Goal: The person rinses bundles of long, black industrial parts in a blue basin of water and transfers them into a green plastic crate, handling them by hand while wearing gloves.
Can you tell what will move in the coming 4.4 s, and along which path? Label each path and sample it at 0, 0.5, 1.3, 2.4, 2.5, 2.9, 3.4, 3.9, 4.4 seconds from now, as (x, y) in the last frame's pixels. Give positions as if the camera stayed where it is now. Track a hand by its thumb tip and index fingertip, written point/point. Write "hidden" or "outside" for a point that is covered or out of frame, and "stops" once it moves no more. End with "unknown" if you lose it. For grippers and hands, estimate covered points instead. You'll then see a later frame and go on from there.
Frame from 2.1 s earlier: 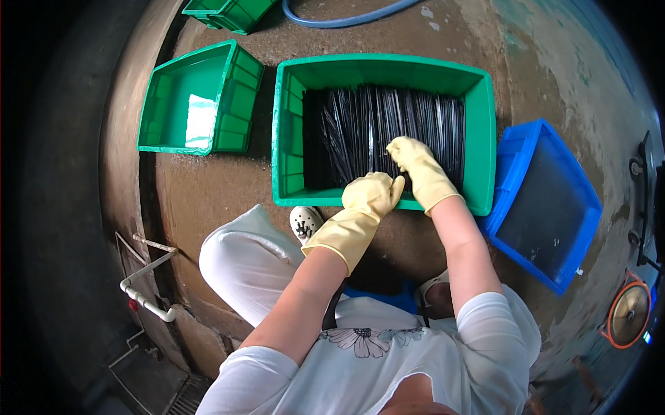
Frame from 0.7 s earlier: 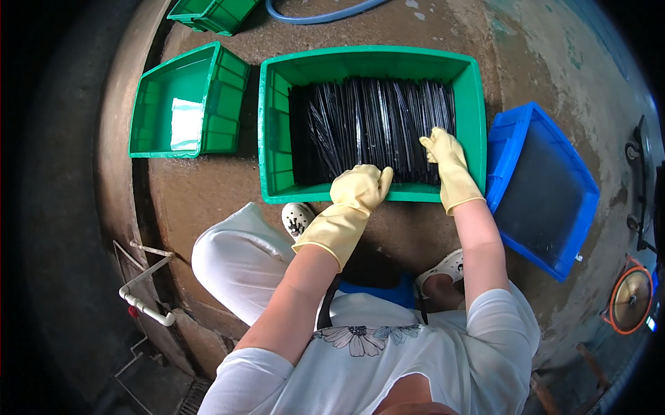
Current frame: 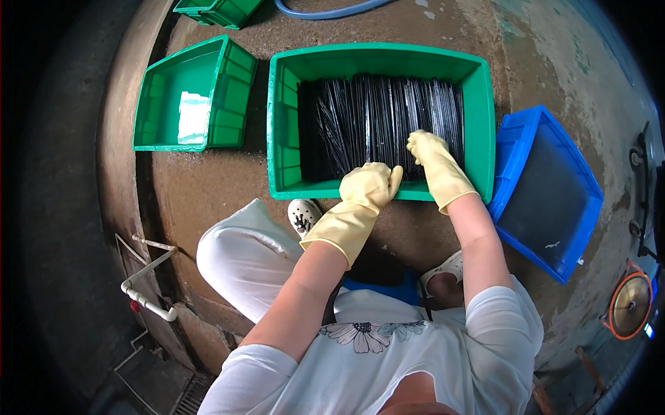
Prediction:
large green plastic crate: (380, 123) (380, 123) (380, 123) (384, 120) (390, 118) stops
blue plastic basin: (543, 193) (543, 193) (543, 193) (543, 193) (543, 193) (545, 194) (535, 184) (533, 191) (534, 217)
left hand: (399, 168)/(381, 183) (397, 168)/(384, 184) (399, 170)/(382, 185) (403, 177)/(377, 175) (408, 174)/(383, 172) (464, 191)/(449, 173) (480, 223)/(488, 189) (482, 221)/(491, 191) (499, 226)/(496, 208)
right hand: (416, 145)/(411, 144) (428, 230)/(423, 213) (384, 143)/(386, 147) (427, 195)/(440, 185) (441, 206)/(455, 192) (534, 247)/(543, 240) (519, 244)/(536, 236) (510, 246)/(519, 241) (507, 269)/(513, 264)

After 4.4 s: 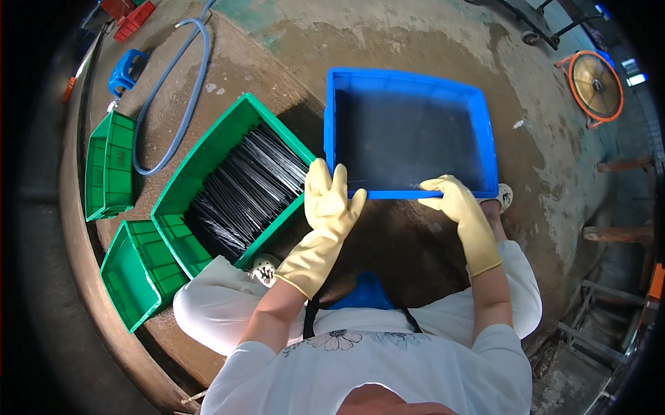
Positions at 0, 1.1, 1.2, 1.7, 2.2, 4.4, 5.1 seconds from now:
bundle of long black rods: hidden (417, 143) (417, 142) (419, 142) (416, 142) (254, 179) hidden
left hand: (350, 180)/(339, 171) (420, 159)/(407, 154) (419, 161)/(405, 155) (402, 148)/(400, 147) (406, 164)/(389, 158) (261, 183)/(230, 187) (422, 160)/(405, 150)
right hand: (427, 194)/(428, 185) (420, 148)/(414, 150) (420, 149)/(414, 152) (422, 147)/(451, 147) (425, 146)/(435, 151) (287, 160)/(295, 148) (421, 152)/(430, 150)

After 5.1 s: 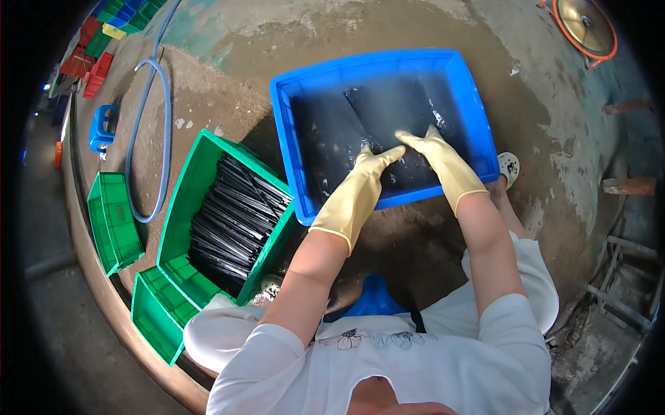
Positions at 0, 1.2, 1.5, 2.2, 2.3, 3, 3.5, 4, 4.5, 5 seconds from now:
bundle of long black rods: hidden (383, 139) (393, 139) (399, 151) (408, 167) (250, 221) hidden hidden hidden hidden
left hand: (403, 150)/(385, 141) (376, 134)/(369, 142) (386, 138)/(382, 143) (407, 163)/(414, 168) (413, 204)/(417, 198) (262, 235)/(264, 224) (345, 186)/(317, 165) (376, 152)/(357, 151) (354, 155)/(337, 155) (335, 190)/(350, 177)
right hand: (404, 139)/(415, 132) (400, 131)/(418, 126) (385, 128)/(403, 134) (409, 149)/(402, 157) (414, 187)/(406, 178) (255, 234)/(254, 221) (399, 135)/(407, 127) (388, 136)/(386, 132) (378, 148)/(383, 139) (373, 143)/(384, 140)

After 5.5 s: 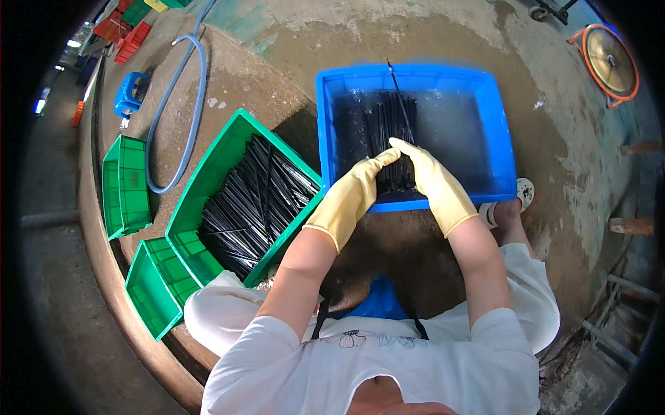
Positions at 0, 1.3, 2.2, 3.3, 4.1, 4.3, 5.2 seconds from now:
bundle of long black rods: (393, 142) (289, 197) (265, 182) hidden hidden hidden hidden
bundle of long black rods: hidden hidden hidden (391, 147) (385, 148) (381, 143) (372, 146)
left hand: (383, 149)/(394, 154) (304, 232)/(307, 210) (278, 209)/(258, 203) (387, 162)/(372, 155) (383, 153)/(384, 157) (381, 154)/(390, 155) (376, 162)/(355, 154)
right hand: (400, 138)/(387, 142) (291, 213)/(290, 196) (364, 141)/(357, 149) (387, 149)/(415, 154) (395, 152)/(392, 151) (392, 147)/(383, 140) (401, 157)/(411, 160)

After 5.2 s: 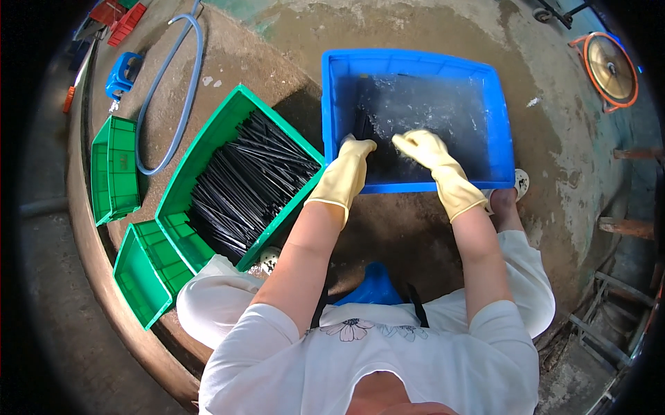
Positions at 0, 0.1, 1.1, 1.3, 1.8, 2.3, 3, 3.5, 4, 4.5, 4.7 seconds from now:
bundle of long black rods: (374, 130) (370, 131) (384, 126) (396, 130) (410, 173) (347, 175) (274, 150) (276, 140) (281, 135) (288, 136) (292, 136)
left hand: (378, 146)/(356, 137) (375, 147)/(355, 139) (354, 168)/(371, 157) (362, 164)/(376, 153) (416, 197)/(424, 190) (366, 205)/(366, 186) (297, 178)/(282, 178) (303, 174)/(294, 169) (306, 178)/(301, 171) (309, 181)/(307, 169) (310, 184)/(307, 170)
right hand: (404, 141)/(413, 146) (399, 162)/(412, 161) (388, 128)/(380, 126) (401, 124)/(394, 133) (417, 185)/(411, 185) (360, 197)/(352, 181) (286, 140)/(295, 119) (269, 105)/(281, 86) (277, 101)/(261, 78) (276, 96)/(277, 89) (281, 92)/(282, 87)

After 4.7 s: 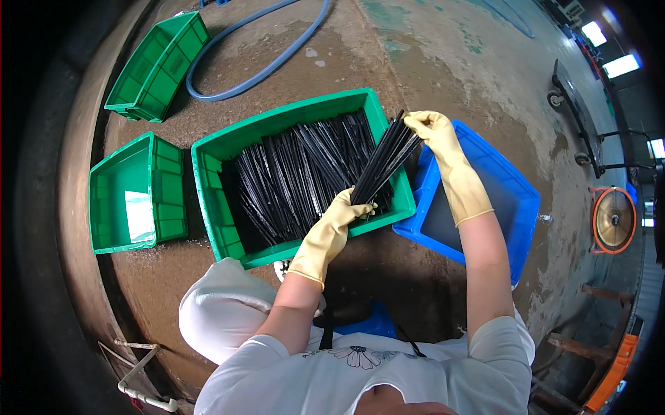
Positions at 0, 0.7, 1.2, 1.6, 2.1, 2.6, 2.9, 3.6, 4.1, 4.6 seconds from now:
bundle of long black rods: (384, 162) (315, 166) hidden hidden hidden hidden hidden hidden hidden hidden
left hand: (370, 210)/(374, 197) (340, 193)/(334, 186) (367, 168)/(367, 160) (319, 183)/(326, 170) (320, 191)/(313, 184) (337, 198)/(328, 198) (383, 213)/(374, 214) (331, 202)/(322, 192) (330, 178)/(316, 167) (329, 182)/(326, 184)
right hand: (405, 122)/(405, 118) (423, 271)/(422, 263) (416, 207)/(422, 196) (419, 207)/(422, 199) (419, 204)/(423, 193) stops

